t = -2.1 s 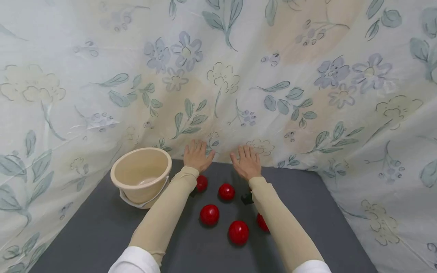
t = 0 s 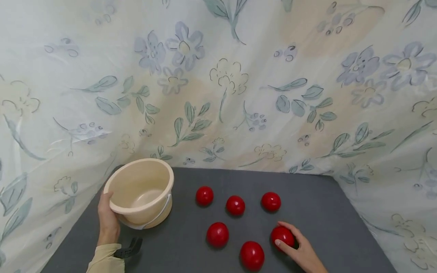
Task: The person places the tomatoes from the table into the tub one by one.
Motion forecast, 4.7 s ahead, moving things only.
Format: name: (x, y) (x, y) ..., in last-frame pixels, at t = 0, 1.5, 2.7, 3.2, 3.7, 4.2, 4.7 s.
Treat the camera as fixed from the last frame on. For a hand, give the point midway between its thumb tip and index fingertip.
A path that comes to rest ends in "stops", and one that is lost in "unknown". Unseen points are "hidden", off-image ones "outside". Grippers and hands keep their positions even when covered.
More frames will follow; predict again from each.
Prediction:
red tomato: (283, 237) (270, 182) (240, 149) (220, 145) (194, 142) (163, 145) (139, 158)
cream plastic tub with handle: (141, 193) (142, 193) (143, 193) (144, 193) (146, 193) (149, 193) (153, 194)
left hand: (110, 186) (112, 189) (112, 190) (114, 190) (116, 190) (120, 189) (125, 187)
right hand: (278, 231) (272, 171) (241, 140) (222, 136) (197, 134) (170, 138) (148, 153)

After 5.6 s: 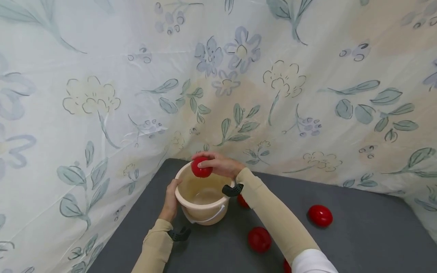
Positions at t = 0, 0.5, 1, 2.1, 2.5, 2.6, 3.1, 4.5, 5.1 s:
red tomato: (201, 167) (208, 197) (208, 197) hidden hidden hidden hidden hidden hidden
red tomato: (287, 267) (287, 267) (287, 267) (287, 267) (287, 267) (287, 267) (298, 268) (302, 263) (305, 249)
right hand: (196, 164) (197, 164) (199, 163) (297, 205) (305, 232) (303, 235) (291, 250) (292, 256) (296, 239)

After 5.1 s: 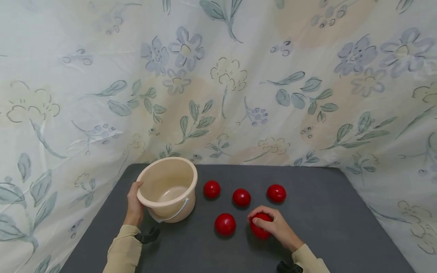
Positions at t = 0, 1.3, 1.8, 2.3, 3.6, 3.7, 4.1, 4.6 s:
red tomato: (262, 225) (256, 149) (242, 140) (222, 143) (169, 164) (168, 164) (166, 168) (166, 174)
right hand: (253, 217) (252, 139) (237, 130) (214, 134) (159, 157) (158, 158) (156, 163) (155, 166)

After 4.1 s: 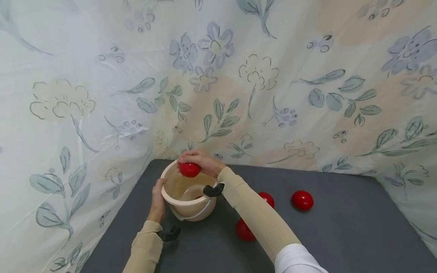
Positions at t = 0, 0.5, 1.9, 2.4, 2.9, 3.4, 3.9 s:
red tomato: (189, 167) (188, 172) (186, 197) stops
right hand: (180, 161) (179, 164) (213, 150) (233, 169) (242, 192) (241, 206) (242, 213)

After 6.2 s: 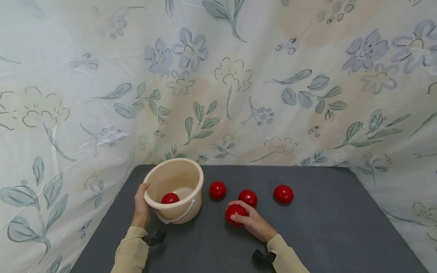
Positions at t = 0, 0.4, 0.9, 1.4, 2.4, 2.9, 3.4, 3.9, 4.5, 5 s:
red tomato: (236, 215) (237, 210) (237, 175) (232, 149) (195, 153) (180, 154) (171, 165) (173, 167) (173, 171) (189, 190)
right hand: (232, 211) (233, 204) (233, 170) (227, 144) (188, 151) (172, 155) (163, 165) stops

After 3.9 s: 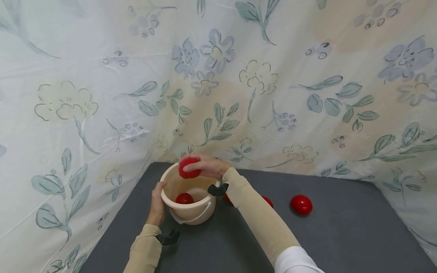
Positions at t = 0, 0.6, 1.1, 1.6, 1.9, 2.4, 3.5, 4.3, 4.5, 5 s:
red tomato: (190, 168) (189, 171) (204, 192) stops
right hand: (182, 168) (182, 170) (182, 167) (186, 164) (205, 151) (254, 151) (307, 181) (304, 193) (303, 194) (298, 196)

